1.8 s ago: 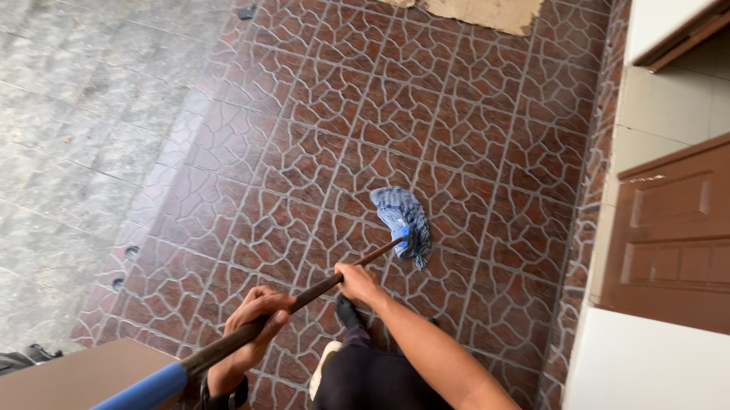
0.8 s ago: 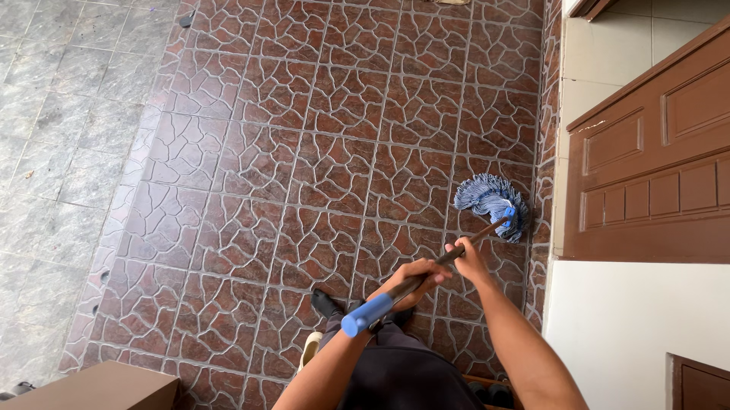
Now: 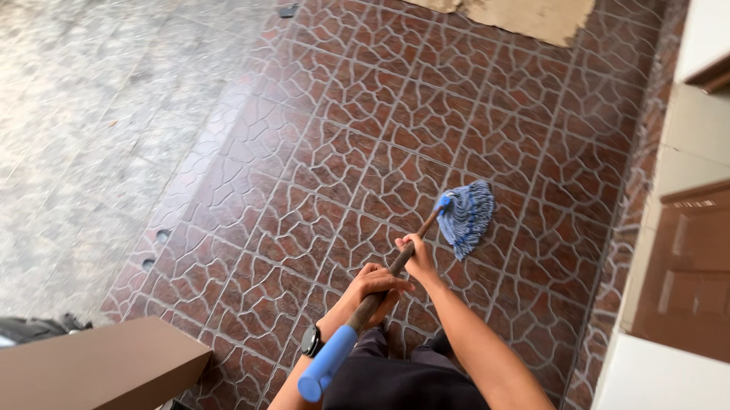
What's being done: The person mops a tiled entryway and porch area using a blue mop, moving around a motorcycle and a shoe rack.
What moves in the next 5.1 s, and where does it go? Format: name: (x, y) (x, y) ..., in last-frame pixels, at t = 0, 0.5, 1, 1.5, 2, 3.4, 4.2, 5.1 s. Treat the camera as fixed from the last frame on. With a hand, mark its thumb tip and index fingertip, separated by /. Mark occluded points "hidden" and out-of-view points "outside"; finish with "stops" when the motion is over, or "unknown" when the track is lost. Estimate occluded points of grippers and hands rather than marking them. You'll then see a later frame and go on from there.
blue string mop with brown handle: (422, 230) (404, 225) (461, 216) (542, 247) (505, 251) (442, 272) (514, 324) (437, 242)
left hand: (397, 295)/(411, 290) (378, 285)/(383, 277) (425, 262)/(430, 250) (496, 269)/(504, 264) (479, 300)/(487, 297) (402, 320)/(412, 306) (479, 359)/(487, 356) (432, 301)/(441, 293)
right hand: (396, 240)/(402, 242) (375, 239)/(388, 240) (422, 224)/(433, 227) (498, 242)/(505, 248) (465, 256)/(472, 262) (410, 301)/(412, 294) (472, 326)/(482, 336) (412, 268)/(415, 264)

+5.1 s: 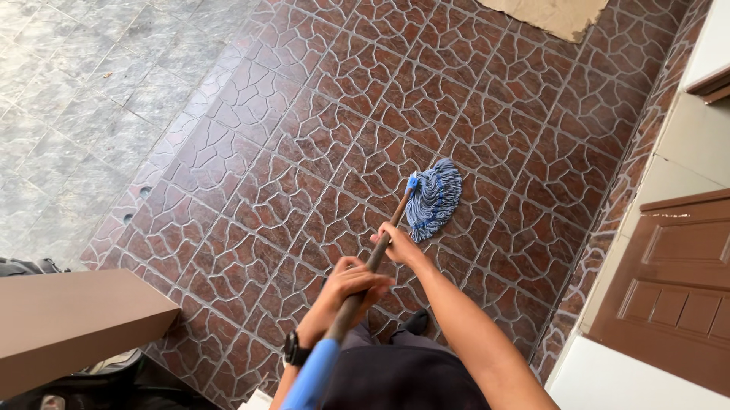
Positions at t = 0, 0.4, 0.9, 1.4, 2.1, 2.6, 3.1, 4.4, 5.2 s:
blue string mop with brown handle: (396, 218) (408, 169) (472, 216) (447, 202) (357, 202) (298, 188) (340, 164) (257, 153) (274, 144)
left hand: (382, 289)/(390, 281) (375, 226)/(378, 217) (427, 252)/(430, 249) (415, 253)/(414, 251) (328, 264)/(329, 261) (280, 246)/(283, 246) (301, 217)/(303, 209) (199, 210)/(203, 201) (209, 186)/(214, 174)
right hand: (375, 238)/(378, 235) (383, 188)/(385, 185) (443, 225)/(447, 223) (419, 203)/(431, 197) (345, 210)/(356, 197) (306, 211)/(308, 207) (330, 186)/(339, 184) (264, 176)/(274, 176) (270, 170)/(282, 169)

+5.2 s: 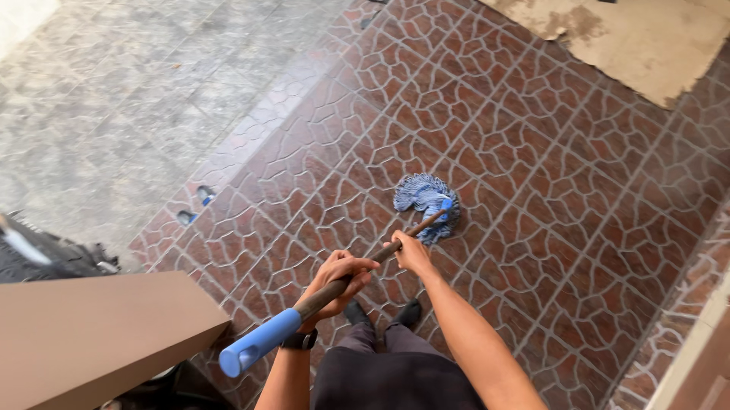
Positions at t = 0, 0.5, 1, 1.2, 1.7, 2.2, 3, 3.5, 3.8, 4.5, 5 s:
blue string mop with brown handle: (414, 231) (500, 272) (455, 250) (417, 231) (344, 171) (334, 151) (408, 172) (358, 149) (329, 107) (325, 82) (353, 94)
left hand: (370, 279)/(376, 267) (446, 293)/(449, 293) (399, 272)/(404, 270) (361, 253)/(367, 250) (308, 222)/(314, 212) (291, 183)/(291, 162) (352, 179)/(360, 173) (307, 161)/(314, 151) (299, 133)/(307, 121) (277, 87)/(278, 73) (295, 97)/(301, 93)
right hand: (384, 243)/(395, 245) (463, 269)/(471, 274) (421, 250)/(431, 255) (389, 234)/(400, 236) (337, 195)/(344, 188) (326, 185)/(327, 180) (381, 185)/(390, 192) (339, 168)/(349, 174) (321, 139)/(327, 140) (317, 126)/(319, 121) (343, 126)/(350, 129)

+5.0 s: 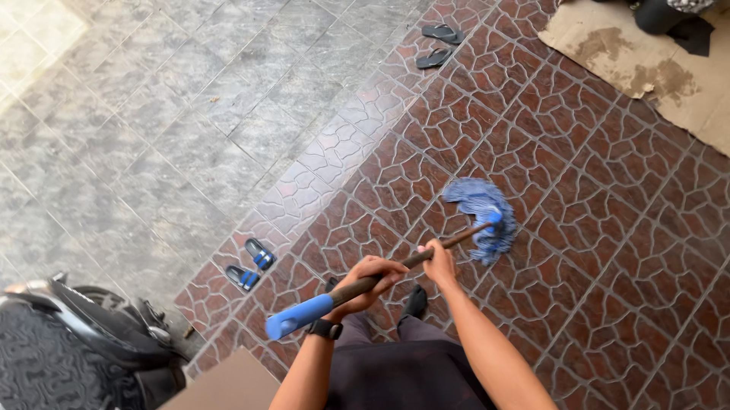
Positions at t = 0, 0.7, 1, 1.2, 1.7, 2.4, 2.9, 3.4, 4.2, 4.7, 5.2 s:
blue string mop with brown handle: (451, 241) (399, 225) (371, 220) (379, 226) (447, 232) (429, 236) (394, 236) (424, 262) (555, 305) (571, 360) (551, 298)
left hand: (399, 279)/(406, 271) (365, 295)/(378, 287) (350, 296)/(365, 289) (351, 291)/(361, 283) (423, 298)/(435, 293) (399, 306)/(412, 298) (384, 318)/(396, 313) (390, 334)/(398, 325) (524, 357)/(528, 352) outside/(541, 409) (530, 364)/(539, 360)
right hand: (420, 248)/(427, 251) (383, 239)/(389, 242) (360, 240)/(364, 240) (364, 244)/(369, 243) (417, 243)/(425, 245) (401, 248)/(411, 250) (377, 255)/(385, 251) (395, 271)/(402, 271) (499, 292)/(504, 297) (511, 337)/(517, 347) (492, 284)/(496, 288)

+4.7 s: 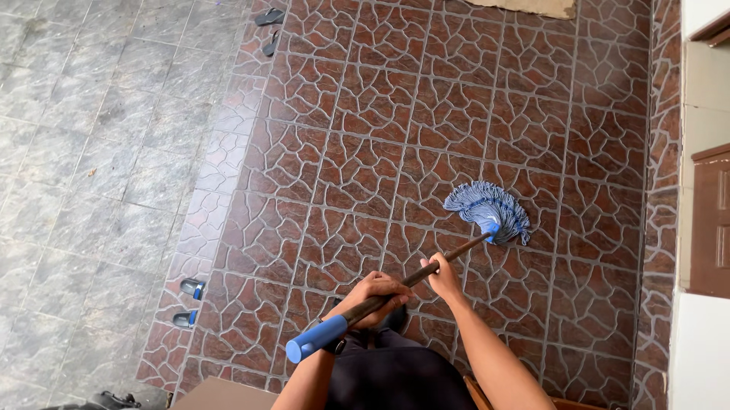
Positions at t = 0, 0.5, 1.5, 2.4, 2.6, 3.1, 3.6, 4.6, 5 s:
blue string mop with brown handle: (453, 254) (419, 210) (451, 223) (518, 241) (492, 215) (431, 205) (451, 191) (582, 249) (542, 239)
left hand: (404, 302)/(411, 296) (384, 262)/(390, 257) (416, 254)/(423, 247) (497, 284)/(509, 280) (480, 264)/(495, 257) (451, 271)/(466, 260) (445, 236)/(464, 227) (550, 288)/(554, 285) (527, 297)/(534, 293)
right hand: (421, 260)/(431, 267) (390, 222)/(397, 225) (410, 238)/(421, 241) (478, 249)/(482, 256) (456, 229)/(459, 233) (405, 230)/(411, 231) (420, 212)/(423, 212) (532, 249)/(541, 256) (494, 245)/(501, 252)

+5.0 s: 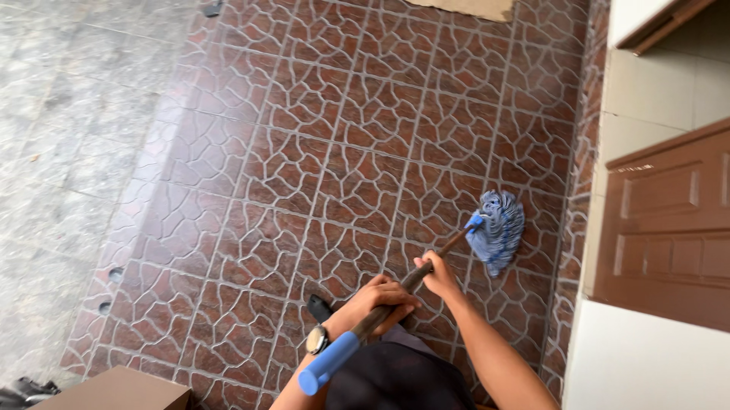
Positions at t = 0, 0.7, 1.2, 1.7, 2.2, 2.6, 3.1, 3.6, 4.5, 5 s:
blue string mop with brown handle: (446, 248) (327, 247) (315, 241) (312, 234) (217, 256) (182, 277) (208, 221) (232, 175) (120, 327) (90, 331)
left hand: (409, 310)/(417, 305) (329, 334)/(334, 326) (297, 322)/(298, 315) (281, 307)/(283, 301) (197, 330)/(196, 321) (183, 341)/(176, 333) (203, 275)/(198, 270) (240, 229)/(237, 224) (107, 387)/(96, 378) (60, 382)/(46, 374)
right hand: (415, 259)/(424, 265) (327, 266)/(332, 264) (316, 256)/(323, 255) (311, 250)/(323, 247) (236, 270)/(244, 266) (215, 296)/(222, 289) (235, 249)/(241, 240) (254, 204)/(259, 196) (173, 343)/(178, 334) (144, 353)/(150, 341)

